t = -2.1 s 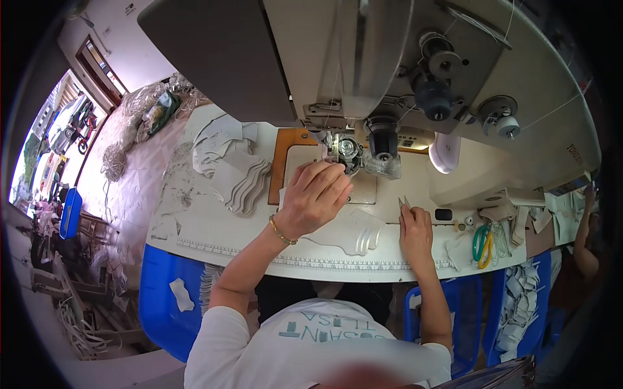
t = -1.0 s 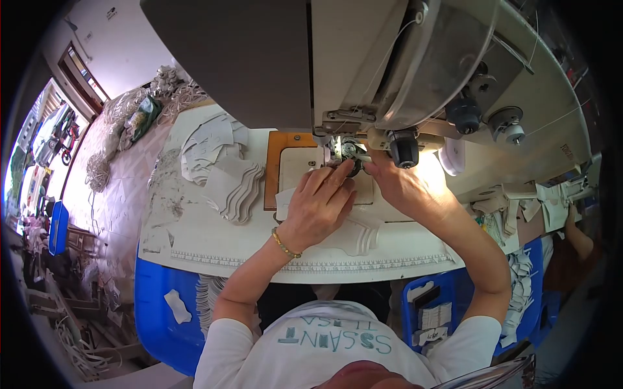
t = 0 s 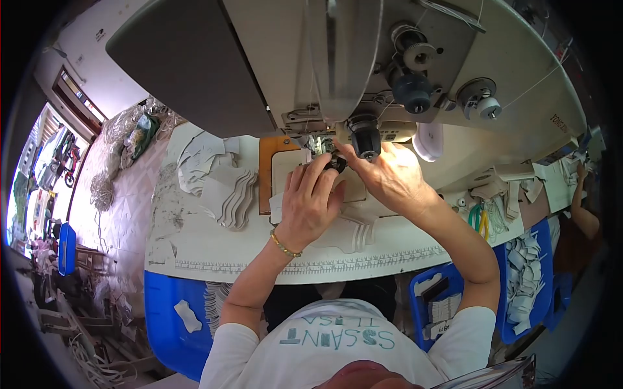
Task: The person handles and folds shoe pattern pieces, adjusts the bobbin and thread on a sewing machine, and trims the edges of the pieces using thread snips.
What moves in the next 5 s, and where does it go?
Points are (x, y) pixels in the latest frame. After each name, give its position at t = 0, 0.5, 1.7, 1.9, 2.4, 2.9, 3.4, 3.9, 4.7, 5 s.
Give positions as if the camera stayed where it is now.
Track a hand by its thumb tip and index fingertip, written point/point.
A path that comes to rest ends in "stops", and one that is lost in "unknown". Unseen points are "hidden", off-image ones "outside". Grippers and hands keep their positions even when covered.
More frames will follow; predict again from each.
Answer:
thread snips: (357, 179) (364, 200) (419, 229) (434, 234) (469, 198) (458, 197) (471, 213) (380, 216) (356, 233) (354, 229)
metal bobbin case: (329, 147) (339, 196) (346, 198) (360, 212) (363, 219) (361, 223) (361, 223) (324, 211) (322, 224) (323, 227)
empty metal bobbin: hidden (341, 195) (397, 223) (418, 224) (463, 201) (454, 209) stops
bobbin with white thread: (461, 202) (461, 202) (461, 202) (461, 202) (458, 204) (455, 206) (450, 209) (355, 215) (326, 224) (324, 226)
left hand: (335, 187)/(333, 173) (327, 198)/(334, 185) (345, 200)/(344, 185) (360, 213)/(359, 198) (364, 219)/(365, 209) (361, 223)/(364, 215) (360, 223)/(364, 214) (322, 214)/(323, 204) (307, 210)/(325, 213) (316, 216)/(325, 217)
right hand: (366, 165)/(344, 141) (356, 209)/(350, 172) (399, 230)/(406, 218) (419, 231)/(424, 221) (466, 202)/(469, 197) (465, 203)/(465, 199) (453, 210)/(452, 201) (352, 222)/(358, 213) (331, 233)/(332, 219) (337, 229)/(336, 220)

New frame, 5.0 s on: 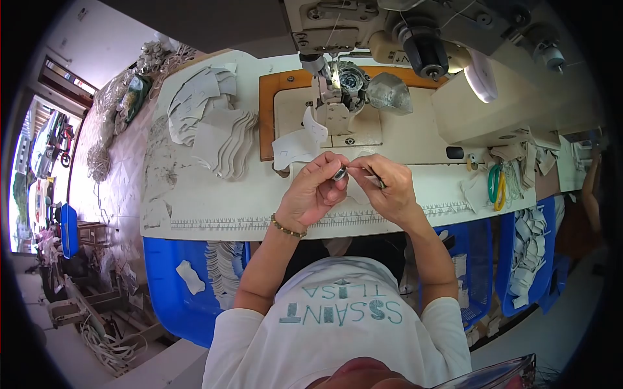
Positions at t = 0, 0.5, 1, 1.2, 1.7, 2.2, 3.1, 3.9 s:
thread snips: (376, 177) (353, 210) (386, 172) (384, 174) (355, 220) (381, 172) (387, 181) (367, 197)
metal bobbin case: (339, 173) (324, 155) (334, 178) (344, 182) (327, 162) (342, 183) (334, 174) (335, 167)
bobbin with white thread: (340, 173) (325, 155) (336, 178) (334, 173) (329, 162) (331, 166) (336, 174) (337, 166)
left hand: (331, 160)/(342, 162) (313, 148)/(316, 150) (323, 172)/(331, 166) (330, 173)/(337, 167) (315, 155)/(320, 157) (331, 173)/(337, 170) (320, 164)/(326, 161) (326, 160)/(325, 158)
right hand: (356, 177)/(355, 165) (337, 203)/(337, 196) (362, 173)/(342, 174) (361, 172)/(346, 173) (334, 221)/(323, 203) (359, 174)/(343, 174) (360, 186)/(341, 182) (342, 198)/(334, 188)

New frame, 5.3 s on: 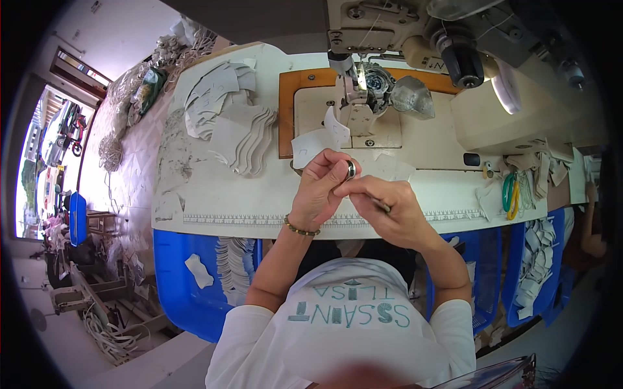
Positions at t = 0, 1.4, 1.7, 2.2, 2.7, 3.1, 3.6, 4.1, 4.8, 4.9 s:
thread snips: (381, 204) (385, 191) (420, 189) (511, 196) (531, 265) (400, 202) (414, 179) (387, 217) (411, 178) (411, 175)
metal bobbin case: (350, 169) (348, 162) (359, 164) (374, 175) (387, 175) (378, 181) (375, 181) (364, 175) (365, 241) (353, 218)
bobbin with white thread: (352, 169) (350, 162) (361, 164) (376, 175) (389, 175) (380, 181) (377, 182) (366, 175) (365, 242) (354, 219)
left hand: (340, 163)/(345, 158) (342, 173)/(346, 152) (350, 171)/(358, 149) (366, 182)/(375, 161) (383, 185)/(390, 164) (376, 191)/(377, 168) (369, 190)/(374, 170) (356, 173)/(359, 167) (372, 229)/(374, 231) (362, 206)/(361, 214)
right hand: (355, 207)/(345, 195) (358, 191)/(355, 188) (394, 182)/(388, 183) (499, 182)/(497, 180) (527, 251)/(529, 243) (380, 205)/(381, 179) (392, 179)/(392, 177) (379, 209)/(377, 197) (396, 179)/(398, 175) (396, 183)/(401, 173)

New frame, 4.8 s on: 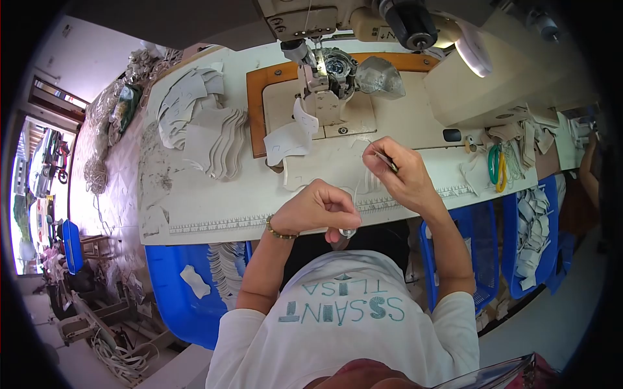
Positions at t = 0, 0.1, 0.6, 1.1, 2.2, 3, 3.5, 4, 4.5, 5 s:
thread snips: (386, 160) (385, 157) (383, 256) (370, 195) (368, 109) (415, 108) (405, 125) hidden hidden hidden
metal bobbin case: (347, 230) (330, 209) (339, 180) hidden (339, 61) (335, 64) stops
bobbin with white thread: (347, 231) (331, 210) (340, 180) hidden hidden hidden hidden hidden hidden hidden
left hand: (352, 218)/(354, 219) (337, 195)/(338, 203) (337, 170)/(343, 170) (348, 167)/(346, 163) (319, 103)/(300, 102) (312, 91)/(304, 74) (316, 82)/(308, 70) (310, 82)/(304, 74) (309, 72)/(301, 73) (308, 73)/(304, 74)
right hand: (371, 163)/(373, 159) (371, 167)/(375, 156) (374, 276)/(358, 231) (345, 214)/(337, 204) (334, 62)/(345, 62) (379, 96)/(377, 90) (399, 109)/(389, 87) unknown

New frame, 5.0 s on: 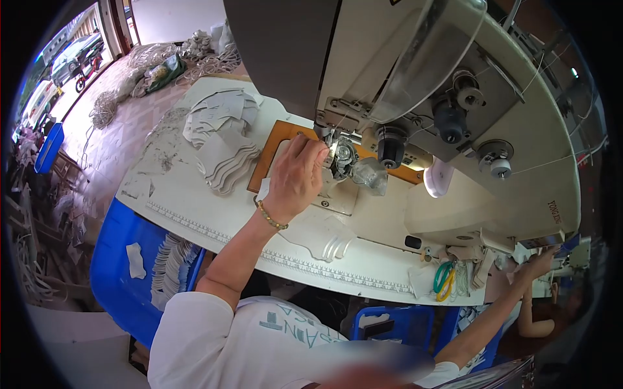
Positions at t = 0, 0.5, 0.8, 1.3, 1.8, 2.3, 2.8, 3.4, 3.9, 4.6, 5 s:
thread snips: hidden hidden hidden (414, 225) (359, 179) (354, 226) (362, 206) (340, 197) (379, 203) (311, 205) (316, 222)
white shoe pattern piece: (264, 191) (264, 191) (264, 191) (264, 191) (264, 191) (264, 191) (264, 191) (264, 191) (264, 191) (292, 182) (261, 213)
clear plastic bobbin cover: (370, 176) (370, 176) (370, 176) (370, 176) (370, 176) (370, 176) (362, 171) (345, 155) stops
left hand: (323, 151)/(320, 150) (322, 154)/(320, 153) (323, 160)/(319, 160) (344, 213)/(343, 211) (329, 195)/(327, 189) (327, 189)/(325, 187) (313, 176)/(313, 180) (319, 243)/(313, 242) (304, 225)/(305, 216) (294, 202)/(288, 156) (269, 197)/(278, 182)
right hand: (560, 242)/(558, 245) (570, 242)/(565, 242) (573, 234)/(575, 236) (404, 204)/(408, 193) (338, 163)/(340, 162) (335, 213)/(333, 204) (351, 189)/(386, 169) (330, 187)/(311, 192) (385, 169)/(383, 173) (301, 203)/(307, 198) (287, 215)/(293, 201)

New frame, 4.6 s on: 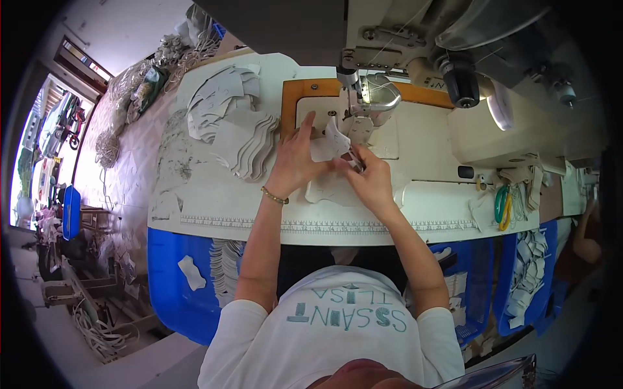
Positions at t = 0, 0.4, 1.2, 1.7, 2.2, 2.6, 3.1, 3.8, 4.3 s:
thread snips: (355, 161) (372, 183) (398, 154) (380, 138) (380, 132) (381, 133) (417, 137) (373, 156) (373, 155)
white shoe pattern piece: (329, 145) (308, 196) (331, 132) (342, 98) (344, 98) (342, 99) (343, 99) (339, 95) (343, 89)
left hand: (335, 163)/(311, 116) (309, 171)/(314, 150) (338, 128)/(337, 121) (341, 95)/(338, 88) (341, 97)/(336, 84) (340, 96)/(329, 78) (342, 97)/(339, 90) (341, 94)/(341, 92) (340, 89)/(337, 85)
right hand: (343, 163)/(348, 155) (337, 185)/(338, 167) (367, 137)/(373, 129) (390, 138)/(375, 91) (391, 132)/(376, 90) (394, 133)/(377, 89) (417, 127)/(421, 91) (379, 148)/(366, 108) (379, 149)/(370, 104)

